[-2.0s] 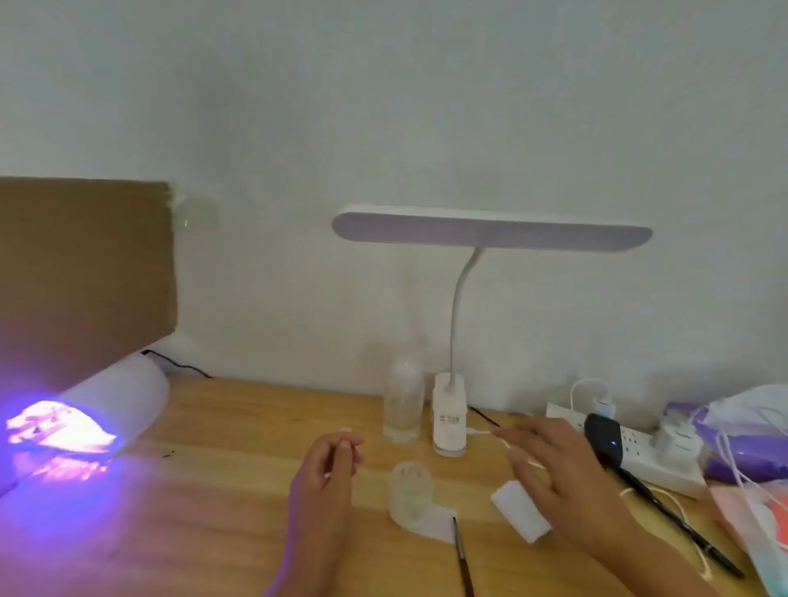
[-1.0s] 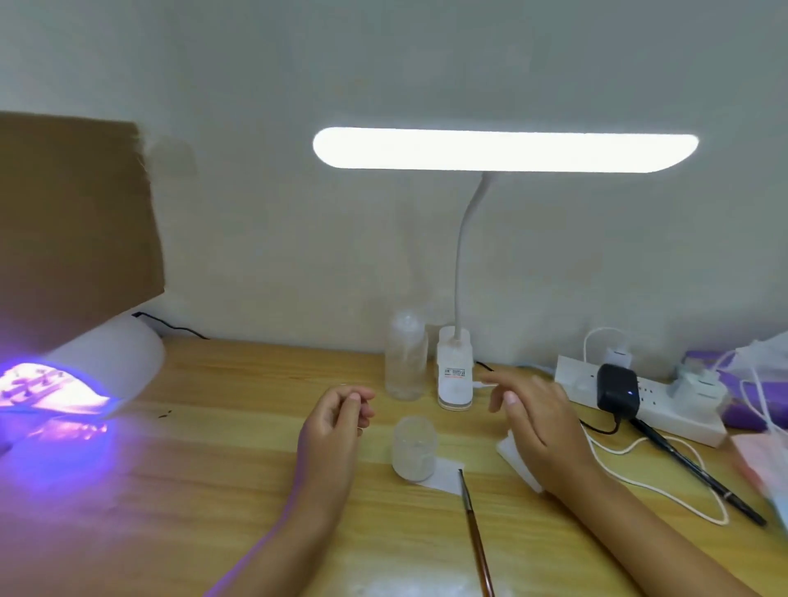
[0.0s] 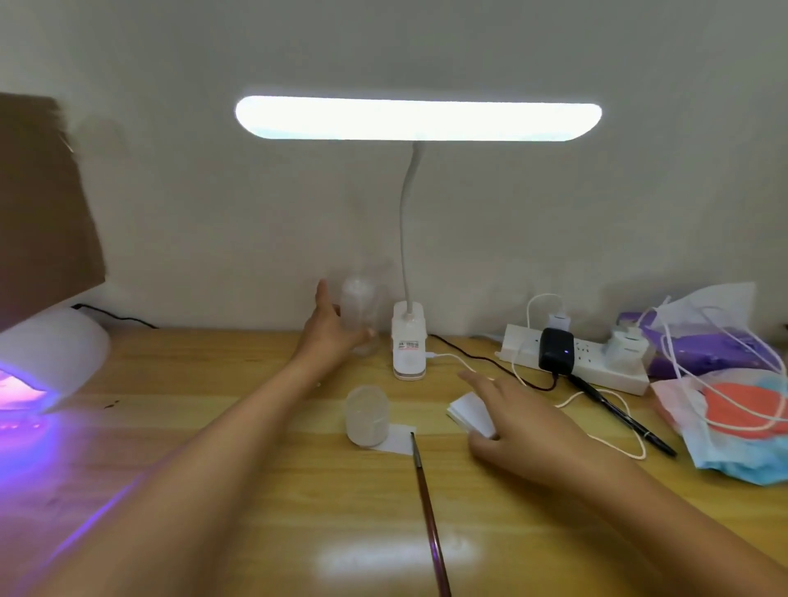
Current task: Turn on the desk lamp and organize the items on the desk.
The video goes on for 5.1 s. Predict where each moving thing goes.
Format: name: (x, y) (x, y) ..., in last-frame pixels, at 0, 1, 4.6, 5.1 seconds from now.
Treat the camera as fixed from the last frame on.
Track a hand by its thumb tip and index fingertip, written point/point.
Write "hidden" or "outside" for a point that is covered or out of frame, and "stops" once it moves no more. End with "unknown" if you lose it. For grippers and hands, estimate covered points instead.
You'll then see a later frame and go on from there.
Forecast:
frosted jar: (367, 416) (374, 387) (389, 413) (389, 413)
stack of white wipes: (472, 415) (468, 385) stops
left hand: (375, 328)/(316, 278) (383, 405)/(356, 331) unknown
right hand: (463, 428)/(455, 359) (406, 512)/(403, 512) unknown

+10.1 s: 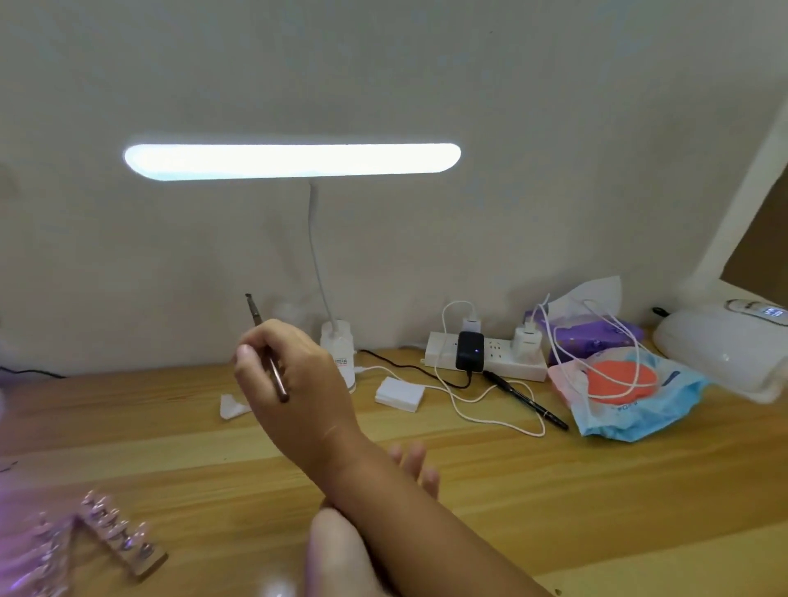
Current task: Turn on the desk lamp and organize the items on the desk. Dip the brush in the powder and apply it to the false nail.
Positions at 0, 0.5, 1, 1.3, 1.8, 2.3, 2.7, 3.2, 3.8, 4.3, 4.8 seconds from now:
brown nail brush: hidden hidden hidden (434, 473) (406, 470) (478, 472) (518, 466) (530, 440) (493, 465) (501, 465) (489, 496)
wooden false nail stand: (122, 539) (122, 539) (122, 539) (122, 539) (129, 533) (264, 540) (389, 506) (395, 492) (395, 492) (404, 478) (404, 459)
wooden false nail stand: (49, 560) (49, 560) (49, 560) (49, 560) (97, 558) (250, 572) (386, 531) (398, 515) (409, 517) stops

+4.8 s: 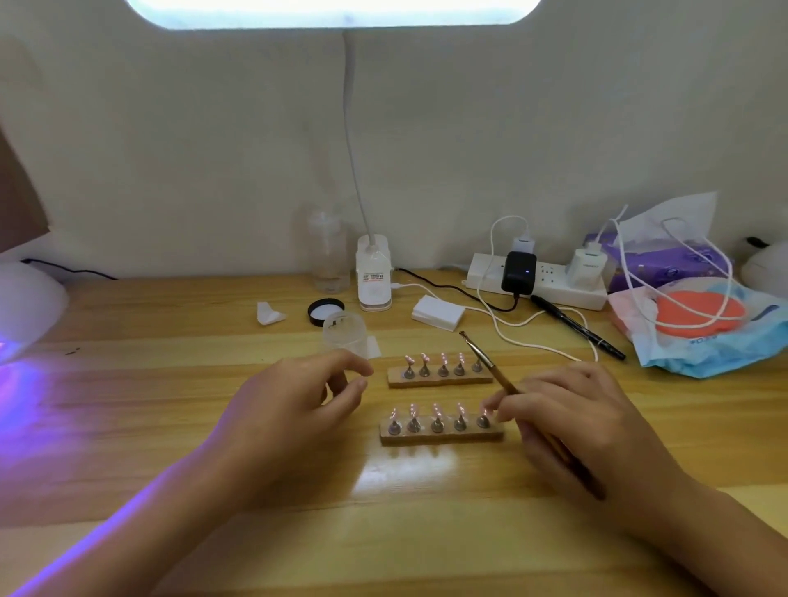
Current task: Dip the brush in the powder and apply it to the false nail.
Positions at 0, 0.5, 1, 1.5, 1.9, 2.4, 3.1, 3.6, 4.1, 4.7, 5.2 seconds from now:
frosted jar: (345, 335) (345, 335) (345, 335) (347, 339) (349, 350) (336, 367) (336, 367) (336, 367) (336, 369) (337, 371) (334, 380)
brown nail brush: (532, 416) (543, 386) (553, 397) (568, 376) (564, 365) (691, 185) hidden hidden hidden (630, 369) (521, 382)
left hand: (364, 380)/(375, 371) (376, 375)/(426, 329) (351, 333)/(346, 262) (350, 353)/(284, 283) (351, 353)/(303, 296) (351, 388)/(309, 311) unknown
right hand: (515, 425)/(491, 417) (526, 404)/(506, 387) (537, 414)/(493, 400) (538, 394)/(506, 359) (556, 334)/(517, 325) (760, 211)/(755, 155) unknown

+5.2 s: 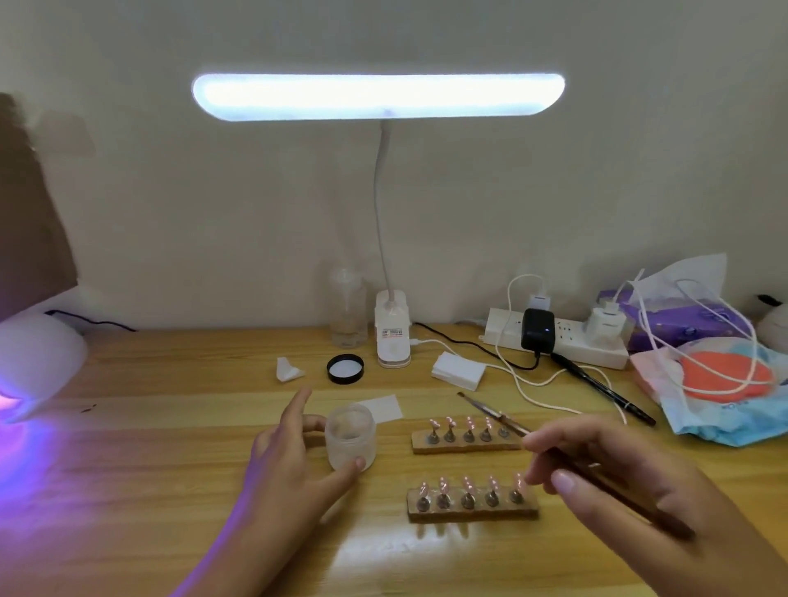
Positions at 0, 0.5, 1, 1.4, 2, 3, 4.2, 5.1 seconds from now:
frosted jar: (351, 438) (357, 433) (367, 429) (371, 433) (379, 439) (382, 445) stops
brown nail brush: (573, 464) (526, 396) (513, 415) (463, 463) (435, 458) (449, 458) (432, 447) (434, 463)
left hand: (359, 452)/(301, 372) (371, 443)/(308, 359) (378, 457)/(357, 407) (389, 474)/(365, 411) (395, 482)/(377, 412) stops
right hand: (548, 473)/(527, 456) (503, 411)/(491, 397) (526, 415)/(487, 411) (469, 478)/(432, 463) (440, 470)/(404, 449) (457, 456)/(424, 453) (429, 446)/(404, 450) (435, 478)/(408, 468)

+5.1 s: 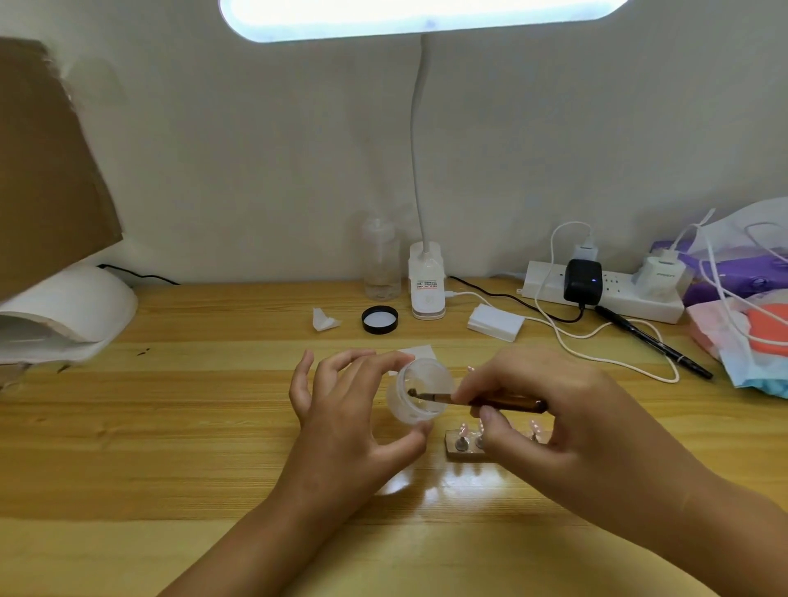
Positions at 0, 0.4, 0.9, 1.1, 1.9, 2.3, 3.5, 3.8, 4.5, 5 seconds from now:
brown nail brush: (478, 400) (511, 360) (529, 345) (533, 346) (548, 333) (529, 345) (536, 347) (541, 353) (598, 356) (657, 515)
wooden false nail stand: (480, 446) (480, 446) (480, 446) (480, 446) (480, 446) (480, 446) (480, 446) (480, 446) (513, 449) (511, 497)
left hand: (437, 424)/(421, 357) (436, 419)/(415, 357) (425, 422)/(410, 366) (425, 419)/(412, 368) (428, 419)/(413, 370) (432, 422)/(412, 360) (439, 433)/(413, 460) (425, 425)/(428, 422) (474, 448)/(468, 439) (469, 443)/(457, 445)
right hand: (480, 413)/(450, 405) (529, 349)/(492, 352) (554, 329)/(518, 333) (560, 331)/(523, 335) (573, 327)/(547, 323) (555, 339)/(530, 329) (566, 336)/(541, 333) (568, 338)/(545, 335) (655, 348)/(629, 346) (662, 441)/(617, 433)

